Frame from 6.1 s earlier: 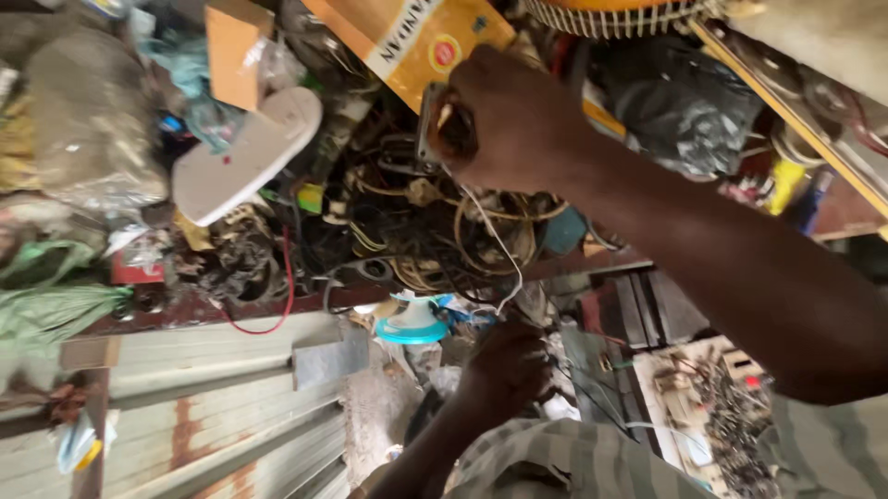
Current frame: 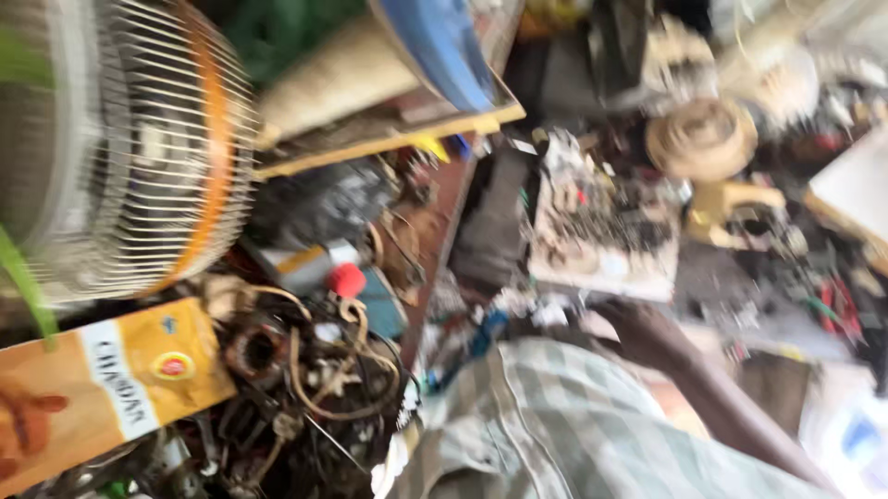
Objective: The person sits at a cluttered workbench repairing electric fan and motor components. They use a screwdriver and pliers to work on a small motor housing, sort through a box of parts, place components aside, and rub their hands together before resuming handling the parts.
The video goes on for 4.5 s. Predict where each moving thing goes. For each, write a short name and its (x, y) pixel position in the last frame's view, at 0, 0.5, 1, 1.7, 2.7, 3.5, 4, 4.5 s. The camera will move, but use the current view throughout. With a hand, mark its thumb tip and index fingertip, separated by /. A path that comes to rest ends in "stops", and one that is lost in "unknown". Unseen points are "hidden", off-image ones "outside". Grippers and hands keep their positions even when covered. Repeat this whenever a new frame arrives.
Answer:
small silver motor with shaft: (555, 150) (555, 150) (555, 150) (542, 180) (554, 156) stops
right hand: (593, 340)/(591, 309) (605, 355)/(603, 323) (663, 351)/(651, 318) (776, 299)/(782, 281) (769, 315)/(770, 290) (768, 359)/(766, 342) (680, 391)/(679, 360) (721, 403)/(737, 406)

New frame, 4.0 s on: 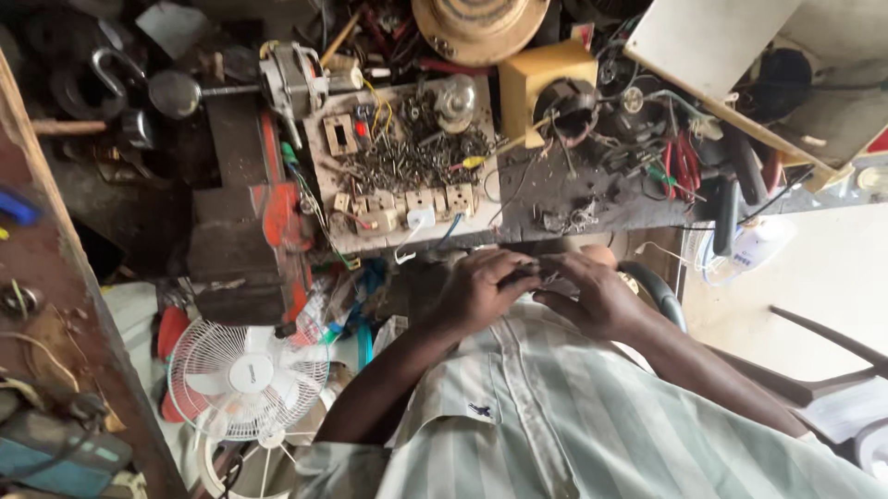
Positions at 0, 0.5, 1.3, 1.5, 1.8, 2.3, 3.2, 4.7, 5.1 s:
small metal motor bracket: (566, 218) (566, 218) (577, 215) (570, 205) (562, 198) (565, 201) (562, 197) (556, 187) (554, 189)
small steel wrench: hidden hidden (579, 224) (576, 213) (557, 210) (564, 210) (566, 210) (564, 189) (576, 188)
left hand: (537, 285)/(529, 269) (575, 277)/(560, 231) (554, 232)/(557, 197) (551, 215)/(555, 179) (548, 206)/(550, 169) (550, 205)/(558, 171) (549, 200)/(555, 166) (546, 191)/(553, 158) (546, 193)/(550, 157)
right hand: (543, 297)/(538, 265) (594, 273)/(609, 269) (572, 227)/(567, 231) (566, 211)/(564, 221) (547, 208)/(552, 223) (558, 198)/(548, 213) (554, 194)/(556, 212) (557, 181)/(561, 173) (565, 183)/(567, 169)

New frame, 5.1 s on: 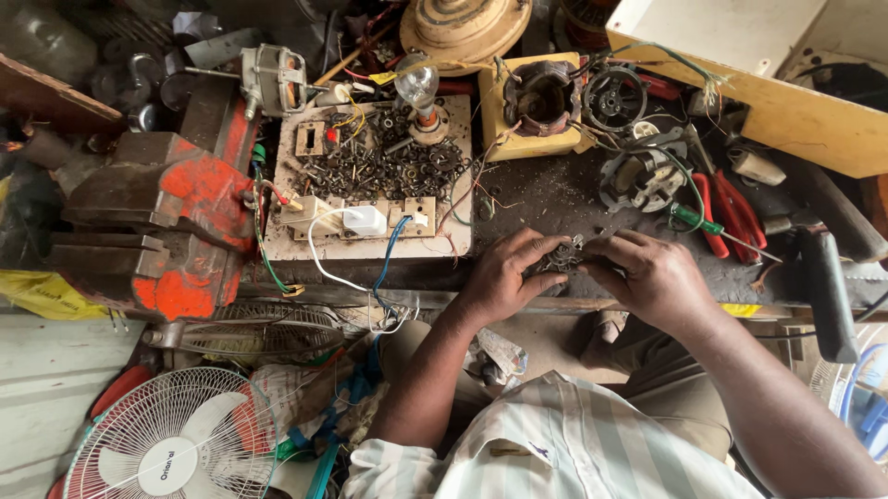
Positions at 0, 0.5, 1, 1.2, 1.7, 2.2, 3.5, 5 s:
small metal motor bracket: (563, 258) (568, 259) (550, 259) (559, 258) (565, 256) (573, 255) (583, 250) (576, 253)
small steel wrench: (588, 252) (607, 241) (530, 194) stops
green-handled screwdriver: (713, 229) (713, 229) (713, 229) (713, 229) (705, 182) (850, 260) (599, 228) (577, 237)
left hand: (564, 280)/(567, 236) (565, 288)/(568, 242) (545, 264)/(548, 243) (546, 265)/(552, 248) (556, 258)/(559, 245) (566, 259)/(579, 230) (575, 255)/(588, 234) (568, 260)/(566, 242)
right hand: (587, 270)/(590, 252) (612, 258)/(609, 236) (542, 210)/(541, 184) (588, 253)/(589, 234) (693, 215)/(702, 196) (822, 262)/(885, 237) (614, 220)/(631, 180) (593, 221)/(591, 182)

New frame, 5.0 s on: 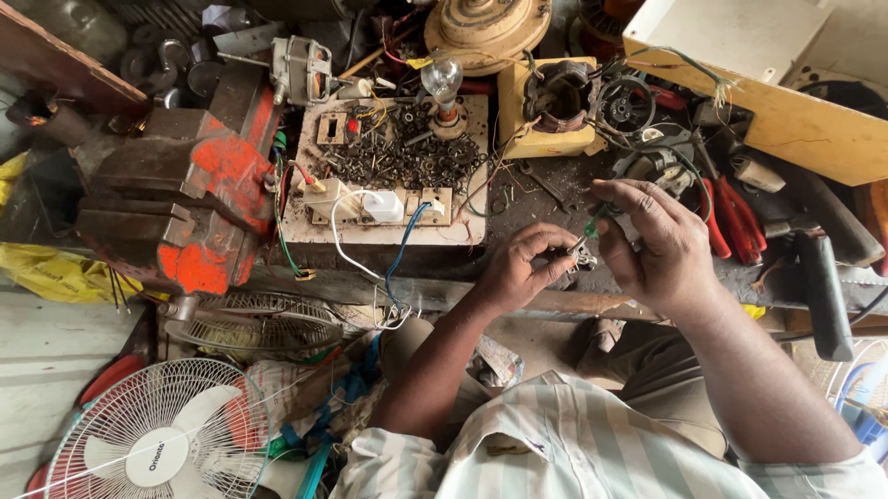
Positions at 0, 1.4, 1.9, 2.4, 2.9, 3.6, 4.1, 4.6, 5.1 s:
right hand: (601, 221)/(601, 183) (586, 221)/(596, 178) (591, 218)/(593, 174) (591, 226)/(598, 169) (589, 229)/(595, 165) (588, 230)/(606, 175) (588, 243)/(602, 184) stops

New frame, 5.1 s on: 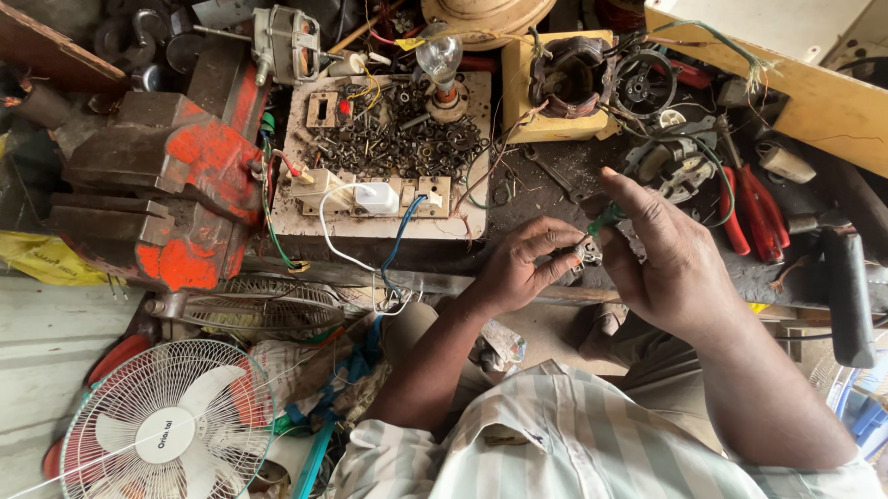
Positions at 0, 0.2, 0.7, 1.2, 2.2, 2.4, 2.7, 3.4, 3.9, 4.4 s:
small metal motor bracket: (587, 252) (583, 253) (582, 253) (580, 255) (586, 252) (587, 252) (587, 251) (587, 251) (574, 250) (561, 237)
green-handled screwdriver: (601, 222) (604, 222) (602, 222) (605, 223) (611, 227) (611, 223) (610, 225) (613, 217) (776, 264) (724, 200)
left hand: (578, 261)/(583, 239) (577, 261)/(584, 240) (575, 260)/(583, 240) (575, 259)/(584, 240) (575, 257)/(586, 236) (576, 256)/(585, 235) (576, 256)/(584, 235) (575, 255)/(583, 235) (565, 254)/(573, 237) (546, 233)/(555, 218)
right hand: (599, 239)/(611, 171) (589, 235)/(611, 173) (590, 230)/(606, 174) (593, 237)/(615, 170) (612, 233)/(620, 185) (599, 234)/(612, 181) (614, 232)/(626, 182) (604, 230)/(619, 174) (788, 274)/(836, 267) (715, 204)/(741, 211)

